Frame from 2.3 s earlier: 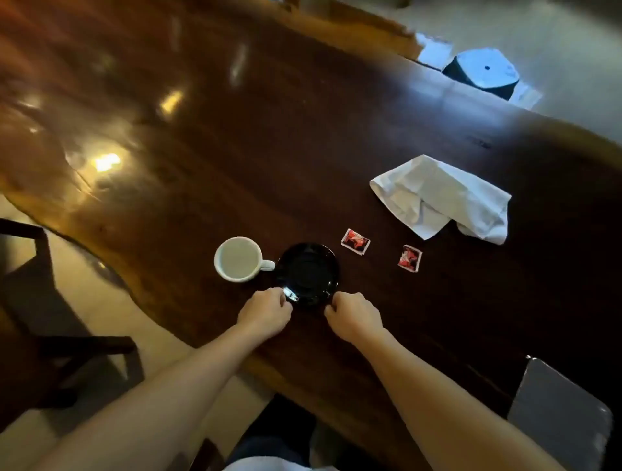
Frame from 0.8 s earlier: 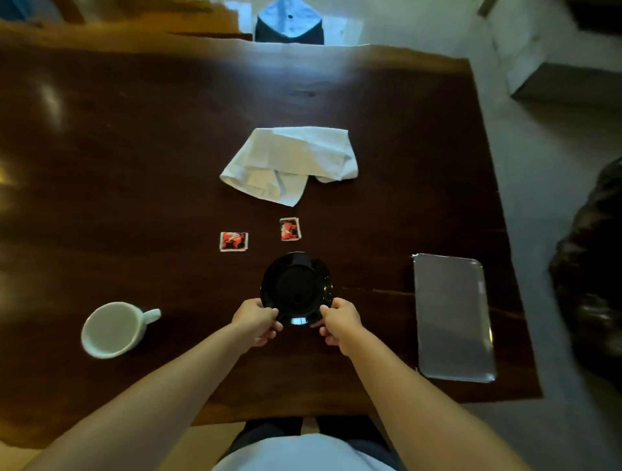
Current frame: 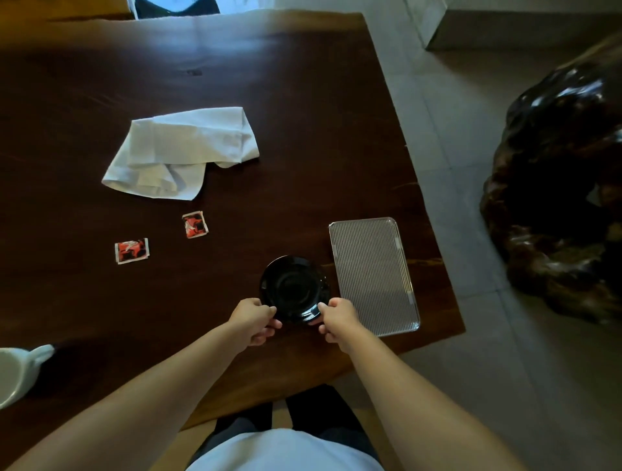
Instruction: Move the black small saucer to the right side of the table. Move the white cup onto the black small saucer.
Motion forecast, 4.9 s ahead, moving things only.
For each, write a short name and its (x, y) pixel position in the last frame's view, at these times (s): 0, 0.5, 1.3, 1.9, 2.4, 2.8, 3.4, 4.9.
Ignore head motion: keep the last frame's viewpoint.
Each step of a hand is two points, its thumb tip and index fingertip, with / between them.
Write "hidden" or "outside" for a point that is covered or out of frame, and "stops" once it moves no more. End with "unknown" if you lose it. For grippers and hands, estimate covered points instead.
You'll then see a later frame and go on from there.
black small saucer: (294, 289) (308, 289) (308, 289) (301, 277) stops
white cup: (14, 375) (14, 375) (14, 375) (14, 375) (14, 375) (14, 375) (31, 369) (226, 283)
left hand: (271, 310)/(273, 312) (282, 309)/(284, 313) (286, 314)/(285, 319) (266, 315)/(265, 317) (127, 345)/(128, 347) (47, 403)/(51, 408) (7, 413)/outside (225, 310)/(212, 268)
right hand: (323, 304)/(325, 303) (331, 301)/(333, 302) (333, 313)/(334, 309) (328, 302)/(331, 301) (182, 292)/(183, 288) (85, 323)/(87, 317) (21, 358)/outside (218, 299)/(235, 260)

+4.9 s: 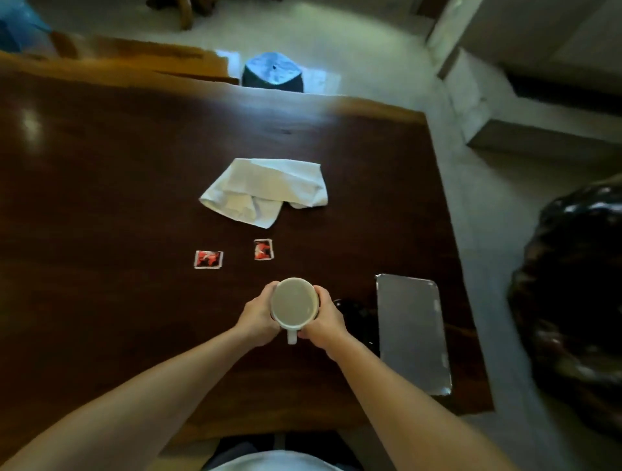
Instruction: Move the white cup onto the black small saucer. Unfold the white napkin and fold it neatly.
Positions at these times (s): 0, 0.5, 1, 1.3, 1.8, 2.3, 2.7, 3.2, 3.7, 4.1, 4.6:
white cup: (294, 304) (351, 328) stops
white cloth napkin: (265, 188) (265, 188) (265, 188) (265, 188) (265, 188) (265, 188) (265, 188) (265, 188) (266, 186) (274, 180) (290, 188)
left hand: (292, 327)/(287, 287) (349, 350)/(347, 308) (356, 354)/(346, 315) (353, 353)/(344, 314) (340, 354)/(330, 314) (329, 309)/(334, 308) (301, 260)/(303, 263) (255, 223)/(260, 225) (245, 222)/(253, 218) (236, 203)/(246, 204) (239, 154)/(250, 154)
right hand: (289, 315)/(307, 285) (359, 345)/(370, 313) (359, 346)/(368, 316) (357, 344)/(368, 316) (370, 352)/(376, 314) (372, 308)/(366, 305) (341, 263)/(333, 267) (285, 224)/(283, 223) (266, 228)/(264, 226) (278, 199)/(278, 205) (336, 139)/(336, 147)

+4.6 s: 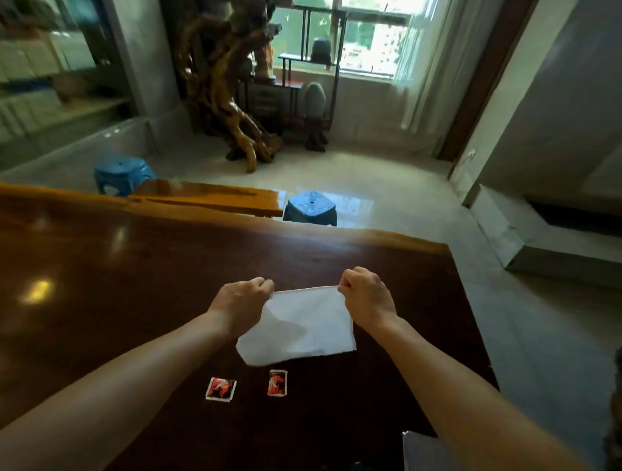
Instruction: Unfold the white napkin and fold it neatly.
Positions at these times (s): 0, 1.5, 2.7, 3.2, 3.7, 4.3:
white cloth napkin: (301, 323) (273, 328) (230, 443) (234, 419) stops
left hand: (257, 293)/(267, 293) (128, 302)/(143, 299) (124, 429)/(125, 438) (151, 388)/(149, 396) (157, 383)/(151, 394) (146, 439)/(130, 450)
right hand: (344, 283)/(344, 290) (381, 310)/(383, 316) (323, 397)/(319, 408) (313, 362)/(310, 369) (313, 361)/(314, 367) (314, 403)/(323, 404)

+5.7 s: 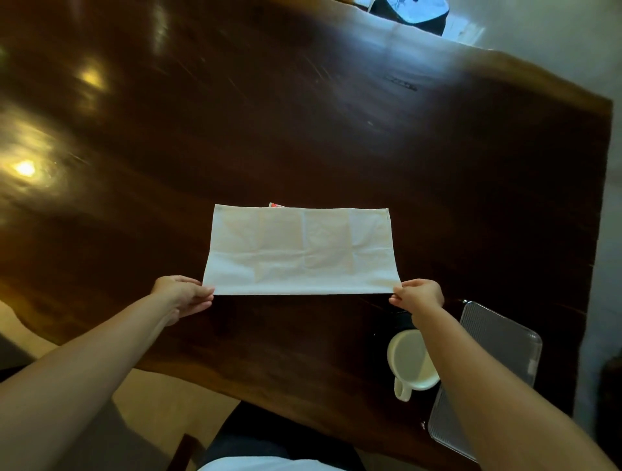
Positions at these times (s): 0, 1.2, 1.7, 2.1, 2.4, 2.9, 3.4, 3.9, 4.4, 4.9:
white cloth napkin: (302, 252) (249, 247) (250, 253) (254, 254) (255, 255) (238, 259) (236, 268) (236, 267) (233, 270) (232, 263)
left hand: (212, 295)/(203, 288) (207, 298)/(210, 298) (206, 288)/(199, 289) (223, 288)/(204, 281) (222, 279)/(217, 284) (202, 298)/(196, 293) (206, 303)/(193, 312) (191, 236)/(181, 238) (197, 243)/(188, 217) (200, 230)/(205, 225)
right hand: (397, 294)/(399, 290) (227, 251)/(224, 254) (259, 292)/(257, 285) (293, 301)/(299, 298) (296, 300)/(298, 302) (297, 303)/(297, 306) (288, 269)/(296, 266) (276, 228)/(274, 239) (259, 225)/(263, 223) (285, 231)/(274, 230)

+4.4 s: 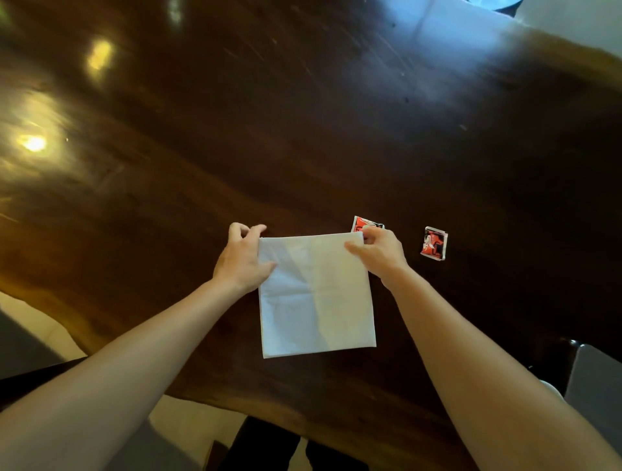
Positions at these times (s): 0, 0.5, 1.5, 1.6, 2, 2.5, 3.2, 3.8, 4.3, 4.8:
white cloth napkin: (316, 293) (326, 290) (327, 302) (325, 302) (322, 304) (328, 315) (333, 310) (362, 326) (461, 333) (505, 344)
left hand: (274, 260)/(262, 228) (288, 249)/(294, 243) (324, 300)/(327, 265) (317, 308)/(327, 272) (303, 305)/(296, 265) (290, 369)/(280, 326) (319, 310)/(317, 284) (346, 316)/(354, 291) (432, 322)/(445, 286) (499, 326)/(509, 283)
right hand: (348, 243)/(349, 240) (387, 256)/(380, 255) (333, 291)/(337, 267) (316, 287)/(325, 259) (352, 308)/(371, 279) (362, 287)/(380, 272) (359, 268)/(356, 260) (365, 347)/(374, 311) (501, 347)/(546, 306) (560, 352)/(607, 314)

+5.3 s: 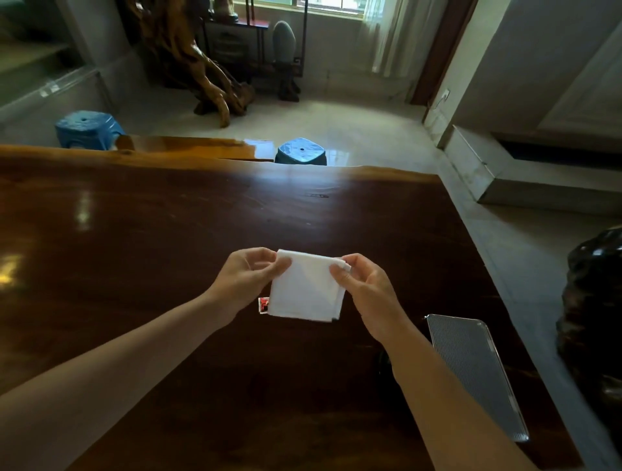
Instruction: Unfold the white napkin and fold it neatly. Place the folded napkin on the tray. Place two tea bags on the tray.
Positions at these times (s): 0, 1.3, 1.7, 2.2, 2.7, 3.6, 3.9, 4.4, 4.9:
white cloth napkin: (306, 286) (492, 319) (530, 305) (537, 309) (521, 316) (489, 314) (491, 316) (496, 321) (496, 321)
left hand: (290, 260)/(287, 265) (439, 296)/(432, 322) (463, 289)/(461, 312) (482, 302)/(474, 311) (470, 318)/(470, 324) (448, 335)/(446, 328) (450, 336)/(444, 325) (450, 344)/(446, 336) (403, 332)/(399, 331)
right hand: (329, 266)/(331, 271) (464, 305)/(456, 322) (490, 297)/(493, 310) (498, 299)/(497, 306) (496, 322)/(492, 321) (485, 343)/(475, 327) (488, 346)/(478, 331) (500, 346)/(487, 328) (444, 321)/(434, 319)

